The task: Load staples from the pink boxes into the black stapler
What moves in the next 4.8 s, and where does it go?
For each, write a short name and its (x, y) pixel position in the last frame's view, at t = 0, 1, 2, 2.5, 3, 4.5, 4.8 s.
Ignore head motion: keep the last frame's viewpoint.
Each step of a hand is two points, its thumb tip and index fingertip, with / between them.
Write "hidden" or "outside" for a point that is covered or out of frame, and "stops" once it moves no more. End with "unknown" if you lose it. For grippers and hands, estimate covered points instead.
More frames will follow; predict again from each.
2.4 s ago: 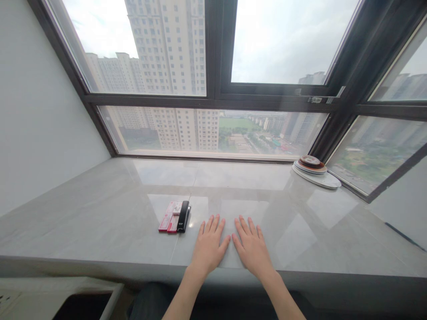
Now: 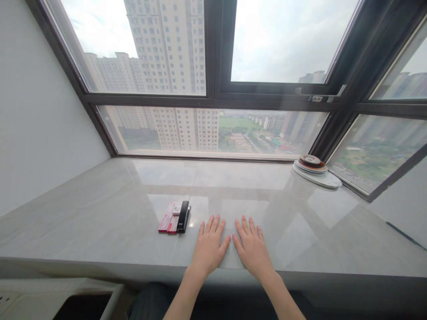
black stapler: (183, 217) (183, 217) (232, 216) (239, 220) stops
pink staple box: (173, 225) (173, 225) (173, 225) (175, 222) (230, 241) (241, 243) (235, 241)
left hand: (228, 237)/(227, 221) (224, 258)/(228, 236) (223, 239)/(224, 224) (198, 233)/(195, 217) (226, 249)/(230, 236) (226, 234)/(227, 234) (221, 230)/(219, 223)

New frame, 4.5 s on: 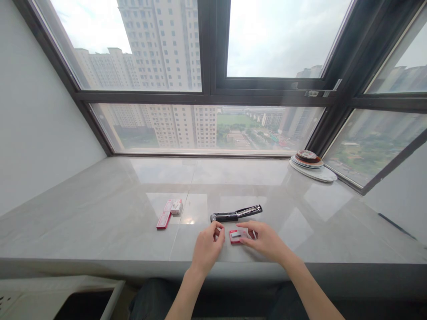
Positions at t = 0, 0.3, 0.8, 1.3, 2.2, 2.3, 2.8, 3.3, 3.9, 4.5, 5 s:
black stapler: (236, 214) (236, 215) (235, 217) (236, 218) (229, 218) (237, 218) (247, 224) (234, 226) stops
pink staple box: (238, 236) (232, 235) (232, 235) (232, 235) (232, 235) (232, 235) (202, 229) (225, 232) (225, 238) stops
pink staple box: (163, 220) (163, 220) (163, 220) (163, 220) (163, 220) (163, 220) (163, 220) (163, 220) (192, 234) (225, 234) (225, 234)
pink staple box: (168, 206) (168, 206) (168, 206) (168, 206) (168, 206) (168, 206) (168, 206) (168, 206) (168, 206) (168, 206) (168, 222)
left hand: (223, 228)/(224, 228) (219, 224)/(217, 218) (219, 228)/(216, 222) (219, 227)/(217, 222) (210, 228)/(215, 221) (214, 234)/(226, 226) (206, 239)/(213, 219) (220, 233)/(217, 216) (196, 242)/(194, 224) (211, 220)/(214, 206) (172, 229)/(171, 214)
right hand: (240, 239)/(238, 230) (229, 226)/(228, 226) (223, 220)/(221, 218) (245, 221)/(246, 227) (230, 217)/(228, 216) (235, 214)/(235, 212) (249, 221)/(246, 217) (237, 221)/(235, 216) (234, 225)/(236, 218) stops

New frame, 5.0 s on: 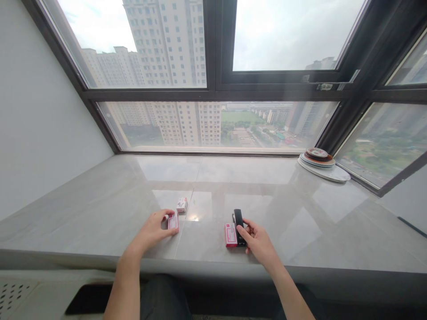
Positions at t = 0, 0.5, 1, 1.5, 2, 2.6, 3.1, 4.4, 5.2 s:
black stapler: (239, 228) (241, 228) (240, 226) (239, 226) (275, 214) (291, 213) stops
pink staple box: (173, 221) (232, 233) (231, 230) (229, 230) (269, 220) (283, 217) stops
small white box: (181, 204) (181, 204) (183, 205) (229, 214) (262, 206) (276, 203) stops
left hand: (177, 228)/(176, 214) (238, 248)/(236, 222) (186, 201)/(184, 201) (226, 212)/(227, 213) (263, 204)/(257, 206) (260, 212)/(255, 205) (218, 232)/(219, 215) stops
right hand: (241, 227)/(240, 221) (241, 227)/(240, 224) (240, 243)/(247, 223) (233, 246)/(233, 225) (275, 233)/(270, 223) (293, 220)/(299, 202) (238, 229)/(238, 212) unknown

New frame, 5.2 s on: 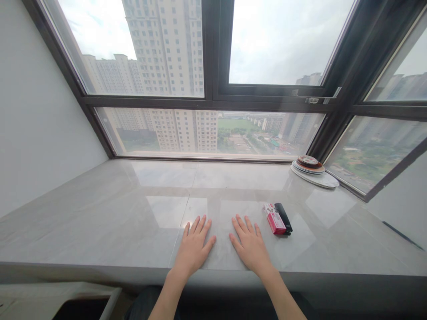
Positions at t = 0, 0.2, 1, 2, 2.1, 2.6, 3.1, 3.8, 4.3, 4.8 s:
black stapler: (284, 219) (284, 219) (284, 219) (224, 219) (222, 220) (242, 228) (242, 228) (248, 236) (226, 224) (240, 228)
pink staple box: hidden hidden hidden hidden hidden (204, 227) (204, 227) (218, 234) (229, 245) (229, 245)
pink staple box: (276, 222) (276, 222) (276, 222) (216, 225) (210, 223) (188, 215) (180, 234) stops
small white box: (270, 209) (270, 209) (270, 209) (216, 210) (210, 210) (213, 207) stops

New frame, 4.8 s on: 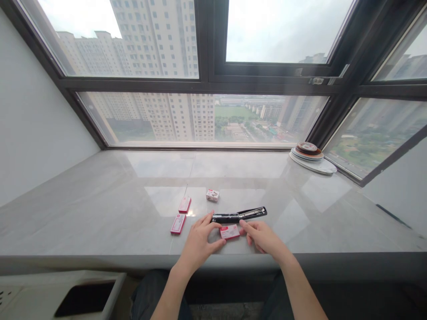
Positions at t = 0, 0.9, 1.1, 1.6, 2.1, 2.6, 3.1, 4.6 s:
pink staple box: (230, 232) (219, 233) (218, 233) (217, 233) (217, 233) (226, 232) (231, 232) (189, 218)
left hand: (222, 241)/(223, 229) (219, 240)/(220, 227) (218, 240)/(219, 228) (217, 241)/(219, 228) (217, 241)/(219, 221) (213, 236)/(212, 230) (222, 231)/(223, 228) (195, 216)/(195, 207)
right hand: (244, 221)/(245, 235) (219, 217)/(219, 221) (221, 217)/(220, 221) (221, 218)/(221, 222) (213, 218)/(213, 221) (240, 228)/(241, 233) (253, 225)/(256, 226) (235, 210)/(236, 208)

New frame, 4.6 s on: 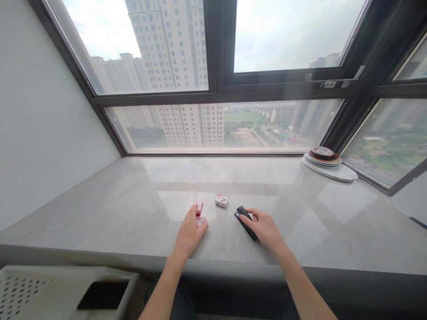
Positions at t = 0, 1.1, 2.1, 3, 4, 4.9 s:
black stapler: (246, 222) (223, 218) (186, 208) stops
pink staple box: (199, 222) hidden hidden (177, 217) stops
small white box: (222, 201) (214, 209) (181, 202) stops
left hand: (205, 220)/(204, 211) (215, 219)/(218, 210) (198, 216)/(203, 207) (232, 231)/(230, 214) unknown
right hand: (244, 216)/(245, 214) (222, 217)/(220, 211) (223, 214)/(224, 204) unknown

